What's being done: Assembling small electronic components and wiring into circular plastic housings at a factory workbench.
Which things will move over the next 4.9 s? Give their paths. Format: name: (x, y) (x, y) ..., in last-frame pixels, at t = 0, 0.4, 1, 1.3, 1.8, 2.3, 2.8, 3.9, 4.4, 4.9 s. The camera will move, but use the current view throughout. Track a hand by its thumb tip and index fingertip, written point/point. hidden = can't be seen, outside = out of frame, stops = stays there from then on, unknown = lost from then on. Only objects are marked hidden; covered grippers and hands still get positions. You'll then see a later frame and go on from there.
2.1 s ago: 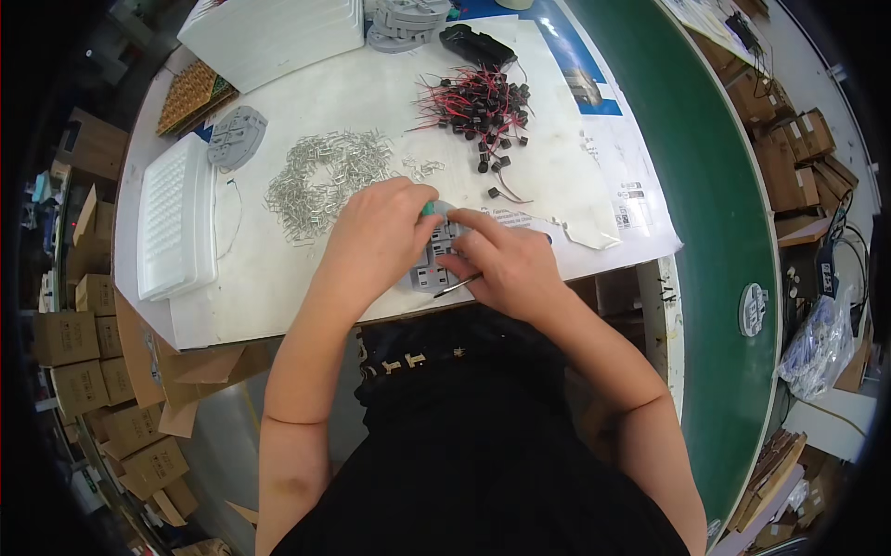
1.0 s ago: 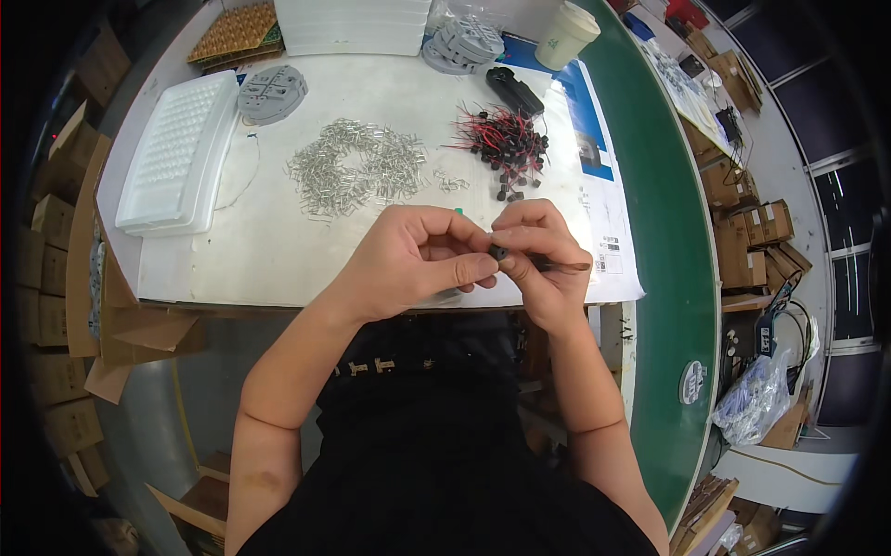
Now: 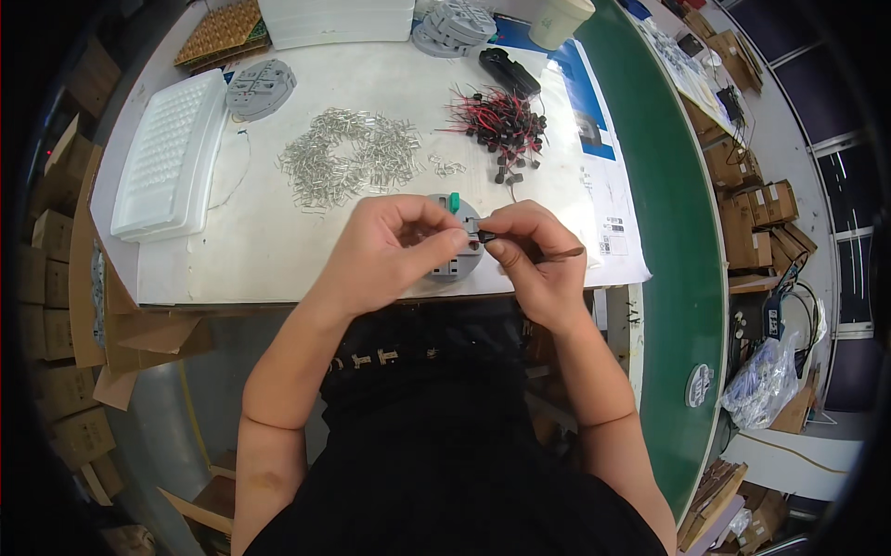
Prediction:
round gray plastic housing: (448, 240) (448, 240) (448, 240) (450, 239) (447, 238) (466, 230) (462, 222) (464, 229) stops
metal tweezers: (543, 253) (524, 252) (486, 251) (482, 260) (547, 225) (553, 215) (480, 231) (459, 236) stops
left hand: (460, 241)/(459, 236) (462, 248)/(461, 232) (445, 247)/(437, 250) (450, 250)/(442, 236) (455, 276)/(458, 243) (470, 273)/(479, 196) (452, 278)/(435, 187) stops
right hand: (483, 245)/(483, 229) (477, 254)/(478, 236) (491, 249)/(487, 233) (493, 257)/(484, 246) (557, 177)/(525, 231) (586, 176)/(539, 215) (484, 232)/(499, 236) (467, 237)/(482, 250) stops

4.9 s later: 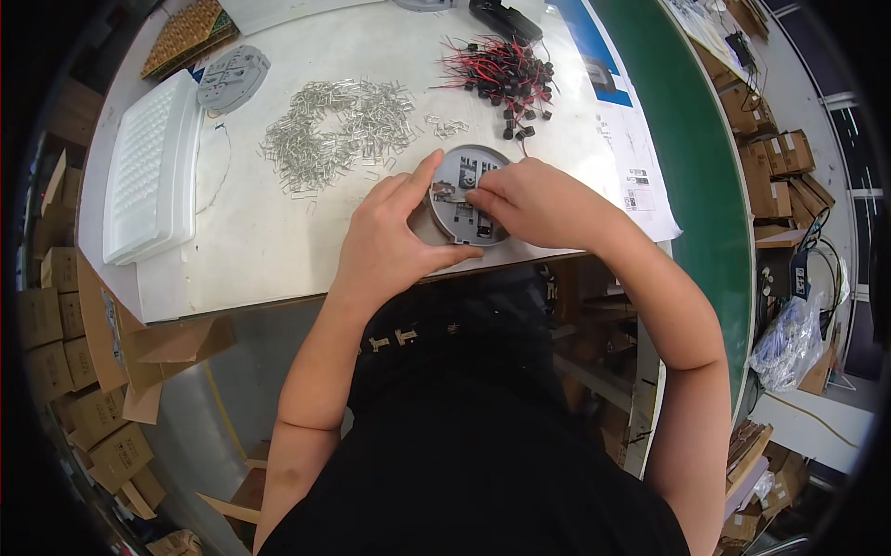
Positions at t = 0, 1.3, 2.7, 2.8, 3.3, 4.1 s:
round gray plastic housing: (472, 196) (463, 195) (740, 202) stops
round gray plastic housing: hidden hidden outside outside outside (449, 195)
metal tweezers: (465, 200) (449, 198) hidden hidden outside (469, 105)
small green block: hidden hidden (422, 208) (421, 207) (389, 196) hidden
left hand: (468, 252)/(441, 150) (468, 252)/(437, 153) (424, 210)/(429, 191) (426, 218)/(430, 199) (405, 204)/(395, 178) (450, 258)/(442, 171)
right hand: (472, 202)/(488, 213) (459, 199)/(486, 211) (529, 16)/(532, 9) outside outside (470, 130)/(475, 122)

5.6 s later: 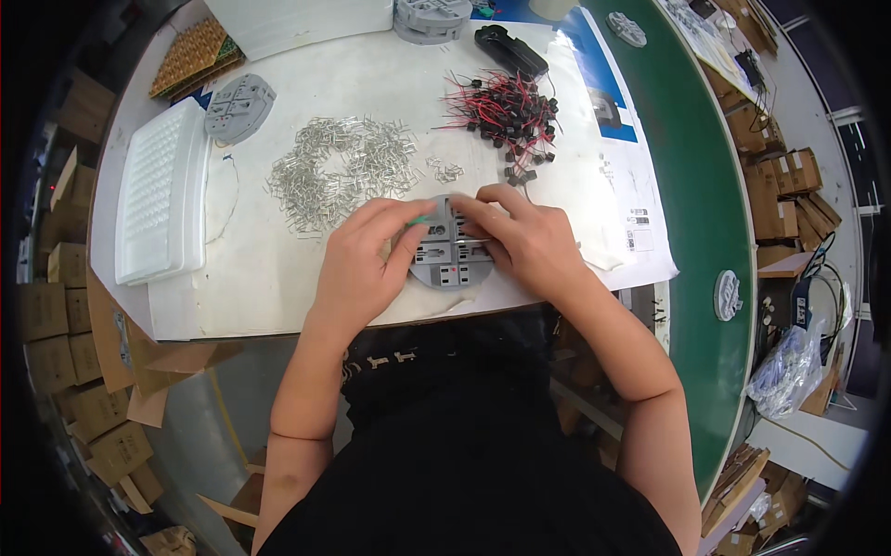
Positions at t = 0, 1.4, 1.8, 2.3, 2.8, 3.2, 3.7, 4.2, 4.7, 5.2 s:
round gray plastic housing: (450, 243) (460, 253) (460, 253) (456, 247) (457, 250) (454, 245) (470, 243) (451, 248) (473, 241) (472, 241)
metal tweezers: (476, 240) (600, 208) (553, 247) (489, 252) (567, 230) (525, 225) (557, 212) (485, 235) (469, 246) (466, 247)
small green block: (419, 220) (460, 209) (460, 209) (460, 209) (460, 209) (460, 209) hidden hidden hidden hidden
black component with red wires: hidden (550, 189) (503, 235) (481, 247) (483, 254) (486, 253) (490, 253) hidden hidden hidden
left hand: (422, 235)/(424, 196) (484, 219)/(485, 176) (485, 243)/(484, 240) (450, 257)/(447, 242) (460, 254)/(456, 236) (463, 260)/(456, 217) (477, 281)/(477, 190) (453, 317)/(426, 209) (463, 297)/(439, 197) (464, 297)/(446, 192)
right hand: (470, 229)/(463, 209) (546, 200)/(549, 185) (503, 245)/(510, 224) (500, 263)/(494, 246) (534, 192)/(526, 242) (501, 192)/(488, 240) (612, 172)/(548, 217) (496, 241)/(514, 248) (485, 250)/(505, 261) (480, 251)/(500, 263)

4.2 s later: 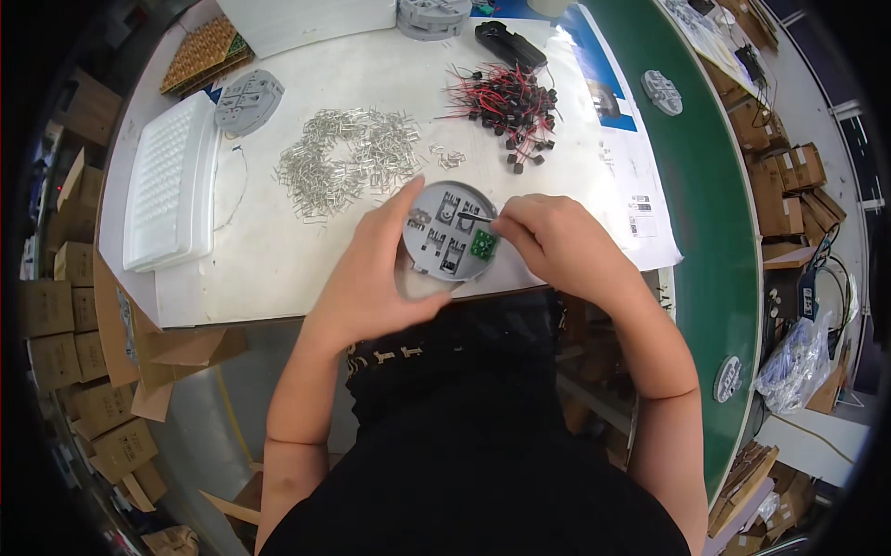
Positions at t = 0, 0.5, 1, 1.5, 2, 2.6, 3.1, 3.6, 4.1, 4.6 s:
round gray plastic housing: (452, 231) (473, 224) (471, 224) (471, 221) (471, 224) (473, 234) (465, 235) (460, 236) (525, 213) (731, 232)
metal tweezers: (486, 218) (471, 231) (468, 232) (459, 228) (462, 228) (471, 248) (458, 243) (453, 243) (507, 252) hidden
left hand: (455, 301)/(428, 193) (466, 283)/(441, 183) (467, 282)/(448, 178) (466, 280)/(451, 179) (466, 279)/(449, 178) (423, 259)/(431, 194) (421, 251)/(437, 195) (416, 253)/(438, 196) (412, 228)/(423, 209) (388, 229)/(393, 213)
right hand: (497, 223)/(515, 232) (486, 235)/(507, 246) (481, 235)/(502, 248) (475, 232)/(495, 244) (480, 237)/(494, 244) (470, 257)/(489, 256) (469, 243)/(501, 259) (465, 247)/(499, 265) (521, 234)/(542, 179) (731, 222)/(735, 225)

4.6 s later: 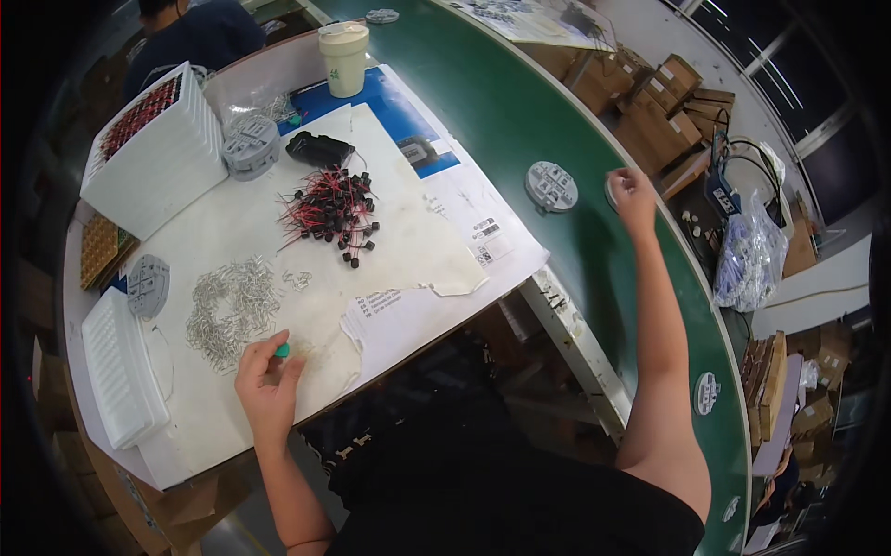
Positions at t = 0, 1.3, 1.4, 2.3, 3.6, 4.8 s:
round gray plastic housing: (615, 192) (568, 252) stops
round gray plastic housing: (251, 139) (251, 139) (251, 139) (251, 139) (339, 330) (327, 333)
metal tweezers: hidden (410, 244) (388, 271) (385, 308) hidden (328, 210)
small green block: (281, 350) (293, 317) (294, 319) (306, 336) (330, 331) (280, 349)
black component with red wires: hidden (376, 261) (353, 300) (341, 324) (360, 324) (355, 326)
left hand: (288, 349)/(286, 335) (332, 344)/(299, 299) (310, 332)/(289, 297) (323, 335)/(318, 327) (346, 336)/(334, 326) (293, 346)/(287, 339)
right hand: (612, 183)/(619, 183) (373, 250)/(374, 241) (351, 292)/(350, 281) (352, 330)/(349, 315) (356, 289)/(376, 305) (327, 253)/(326, 246)

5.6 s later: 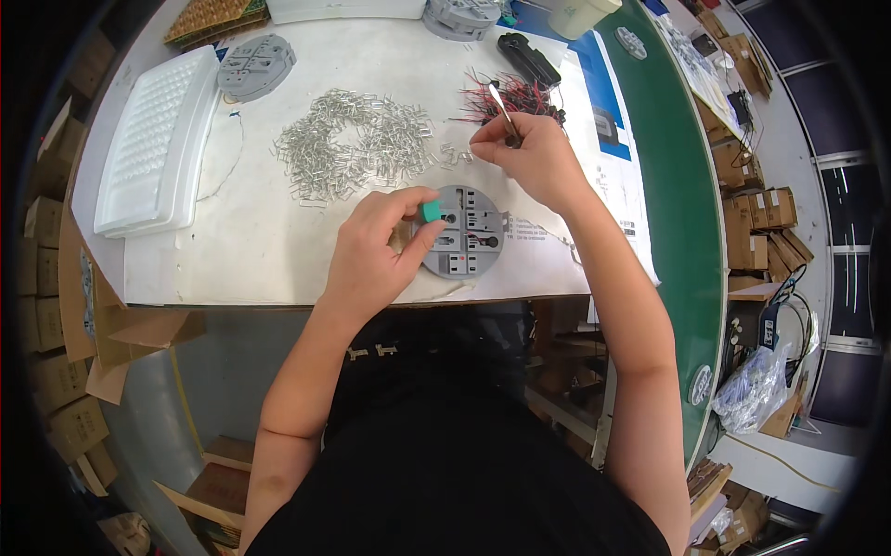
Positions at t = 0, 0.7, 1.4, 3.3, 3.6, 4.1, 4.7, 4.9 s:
round gray plastic housing: (459, 232) (459, 232) (458, 229) (474, 237) stops
metal tweezers: (507, 118) (494, 165) (487, 233) (516, 214) (478, 245) (469, 241) (462, 241) (463, 238)
left hand: (437, 227)/(430, 197) (439, 231)/(438, 202) (438, 229)/(437, 202) (451, 287)/(462, 217) (455, 290)/(451, 199) (459, 295)/(451, 192) (454, 293)/(454, 193) (452, 293)/(453, 194)
right hand: (481, 152)/(480, 145) (475, 191)/(489, 199) (478, 226)/(475, 204) (529, 216)/(528, 226) (494, 250)/(515, 259) (486, 249)/(509, 259) stops

